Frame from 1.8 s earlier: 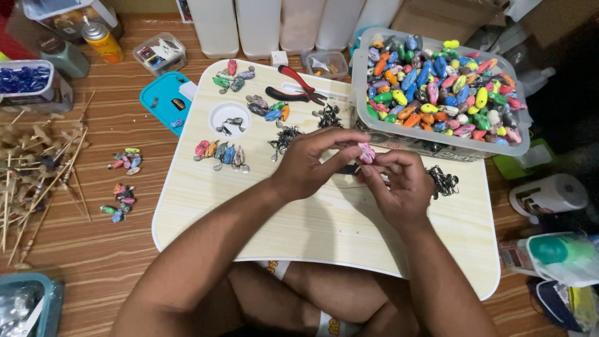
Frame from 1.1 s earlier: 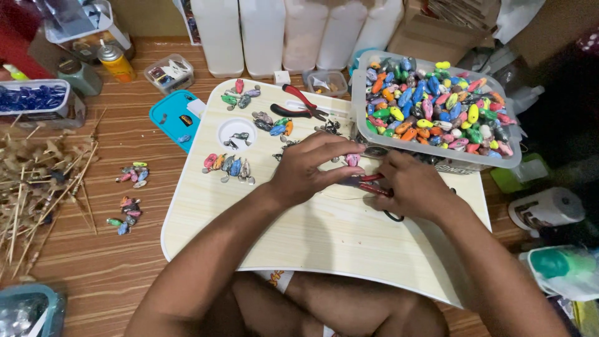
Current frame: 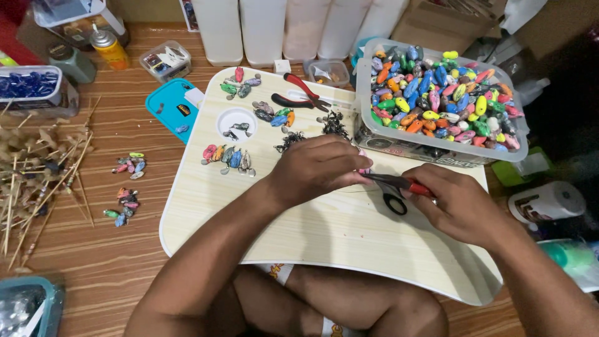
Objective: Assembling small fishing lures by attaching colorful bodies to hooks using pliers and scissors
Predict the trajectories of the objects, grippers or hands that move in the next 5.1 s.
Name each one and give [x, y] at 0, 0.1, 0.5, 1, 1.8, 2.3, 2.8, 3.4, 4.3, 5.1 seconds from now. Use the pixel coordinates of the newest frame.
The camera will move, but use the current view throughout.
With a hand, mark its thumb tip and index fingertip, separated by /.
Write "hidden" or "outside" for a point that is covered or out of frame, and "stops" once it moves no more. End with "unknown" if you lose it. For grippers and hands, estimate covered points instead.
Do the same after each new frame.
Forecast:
pink fishing lure: [363, 167] [362, 167] [362, 166] [358, 159] [359, 139] [366, 154] [370, 162] [370, 162] [370, 156] [369, 157]
red-handled long-nose pliers: [404, 183] [404, 183] [403, 184] [397, 177] [370, 173] [381, 169] stops
left hand: [365, 179]/[366, 163] [364, 179]/[364, 163] [365, 181]/[364, 166] [357, 172]/[361, 158] [350, 143]/[361, 129] [363, 164]/[368, 144] [369, 173]/[378, 154] [369, 174]/[379, 154] [363, 162]/[368, 145] [362, 162]/[368, 145]
right hand: [413, 198]/[406, 183] [412, 198]/[405, 182] [412, 199]/[407, 181] [405, 179]/[409, 170] [366, 187]/[364, 165] [367, 168]/[375, 147] [377, 174]/[382, 161] [375, 173]/[381, 160] [373, 175]/[384, 157] [365, 175]/[377, 150]

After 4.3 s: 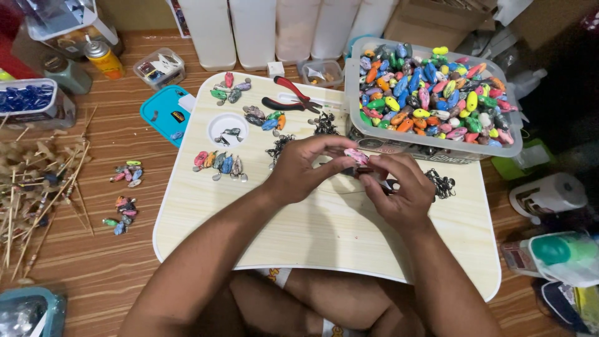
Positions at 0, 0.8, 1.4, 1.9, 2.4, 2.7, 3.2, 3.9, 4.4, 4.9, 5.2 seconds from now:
pink fishing lure: [357, 156] [355, 158] [338, 137] [336, 135] [342, 145] [346, 155] [345, 160] [345, 161] [346, 160] [342, 157] [342, 154]
red-handled long-nose pliers: [361, 171] [361, 171] [361, 171] [361, 171] [367, 174] [399, 167] [398, 172] [399, 172] [404, 167] [398, 159] [395, 163]
left hand: [348, 163]/[353, 146] [348, 163]/[354, 145] [328, 134]/[341, 121] [343, 155]/[343, 117] [348, 160]/[350, 127] [348, 170]/[353, 148] [350, 173]/[351, 155] [350, 172]/[350, 160] [350, 169]/[351, 158] [347, 167]/[344, 154] [347, 167]/[347, 150]
right hand: [360, 176]/[370, 157] [352, 175]/[363, 150] [360, 164]/[368, 148] [354, 178]/[358, 152] [382, 185]/[390, 169] [423, 176]/[422, 161] [427, 179]/[425, 161] [427, 177]/[431, 159] [431, 172]/[440, 154] [419, 131]/[432, 143] [412, 170]/[414, 152]

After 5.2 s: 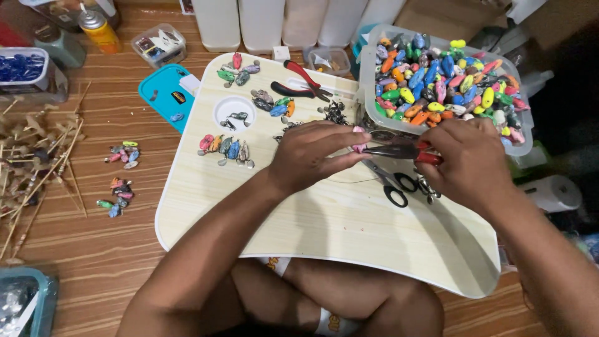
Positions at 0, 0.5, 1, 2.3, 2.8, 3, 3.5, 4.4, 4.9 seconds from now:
pink fishing lure: [358, 140] [359, 144] [360, 145] [357, 132] [363, 145] [366, 151] [372, 149] stops
red-handled long-nose pliers: [415, 152] [413, 158] [414, 159] [371, 164] stops
left hand: [362, 154]/[366, 137] [359, 161]/[364, 144] [360, 163]/[364, 146] [359, 142]/[366, 121] [360, 155]/[372, 134] [361, 158]/[371, 139] [368, 156]/[377, 140] stops
right hand: [424, 162]/[428, 143] [423, 165]/[427, 155] [426, 165]/[429, 154] [375, 152]/[381, 136] [374, 149]/[375, 141] [366, 157]/[376, 143] [379, 158]/[388, 144] [375, 162]/[388, 151] [374, 164]/[388, 157]

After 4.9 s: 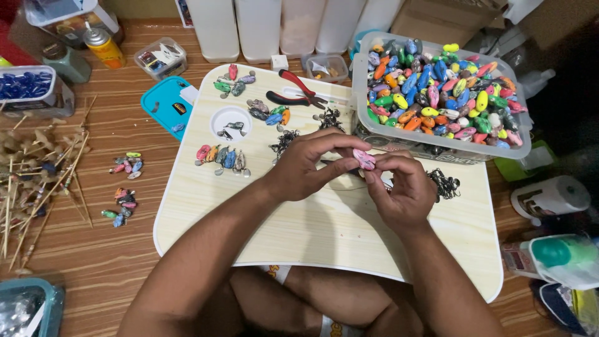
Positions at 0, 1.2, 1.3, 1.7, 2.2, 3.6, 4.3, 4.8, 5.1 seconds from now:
pink fishing lure: [364, 159] [359, 160] [360, 159] [363, 156] [363, 154] [349, 141] [350, 137] [350, 148] [352, 160]
red-handled long-nose pliers: [362, 172] [362, 172] [362, 172] [362, 172] [362, 172] [362, 172] [363, 173] [383, 168] [416, 172]
left hand: [355, 165]/[366, 147] [358, 168]/[361, 152] [356, 166]/[360, 150] [355, 162]/[360, 145] [354, 161]/[360, 143] [334, 136]/[352, 124] [354, 164]/[354, 119] [356, 162]/[359, 133] [357, 174]/[362, 150]
right hand: [367, 172]/[380, 164] [361, 169]/[369, 155] [367, 170]/[372, 156] [365, 173]/[377, 159] [365, 170]/[382, 151] [363, 154]/[373, 146] [374, 186]/[374, 161] [394, 186]/[400, 177] [434, 183]/[426, 167]

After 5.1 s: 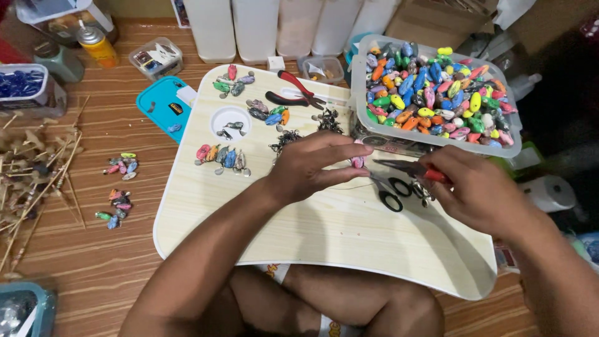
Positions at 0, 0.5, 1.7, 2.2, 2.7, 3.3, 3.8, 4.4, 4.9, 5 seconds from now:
pink fishing lure: [358, 159] [357, 162] [350, 151] [355, 155] [353, 156] [333, 128] [363, 146] [367, 160] stops
red-handled long-nose pliers: [420, 170] [413, 176] [406, 159] [404, 169] [404, 169] [382, 161] [368, 169] hidden hidden hidden
left hand: [361, 173]/[368, 149] [359, 177]/[364, 159] [353, 162]/[354, 149] [355, 168]/[359, 154] [351, 165]/[355, 155] [334, 135]/[337, 118] [355, 151]/[363, 133] [362, 167]/[373, 150] [364, 171]/[374, 149] [365, 173]/[373, 147]
right hand: [434, 183]/[427, 167] [430, 187]/[426, 170] [423, 148]/[428, 145] [415, 176]/[416, 167] [410, 156]/[419, 160] [386, 181]/[383, 156] [372, 185]/[368, 161] [375, 174]/[384, 160] stops

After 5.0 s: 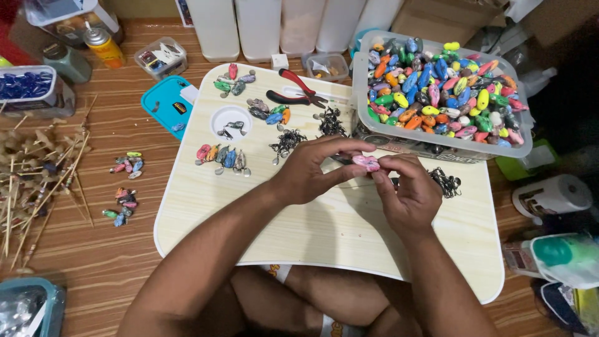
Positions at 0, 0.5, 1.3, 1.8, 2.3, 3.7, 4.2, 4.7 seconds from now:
pink fishing lure: [366, 163] [366, 163] [369, 158] [370, 159] [363, 154] [372, 158] [364, 161] [293, 141]
left hand: [362, 174]/[371, 148] [364, 172]/[371, 154] [365, 168]/[369, 141] [364, 168]/[366, 149] [360, 161]/[362, 146] [362, 166]/[366, 141] [359, 164]/[363, 148] [301, 160]/[298, 126]
right hand: [374, 172]/[382, 161] [374, 173]/[382, 162] [380, 169]/[387, 154] [374, 167]/[383, 152] [367, 175]/[376, 155] [371, 166]/[378, 148] stops

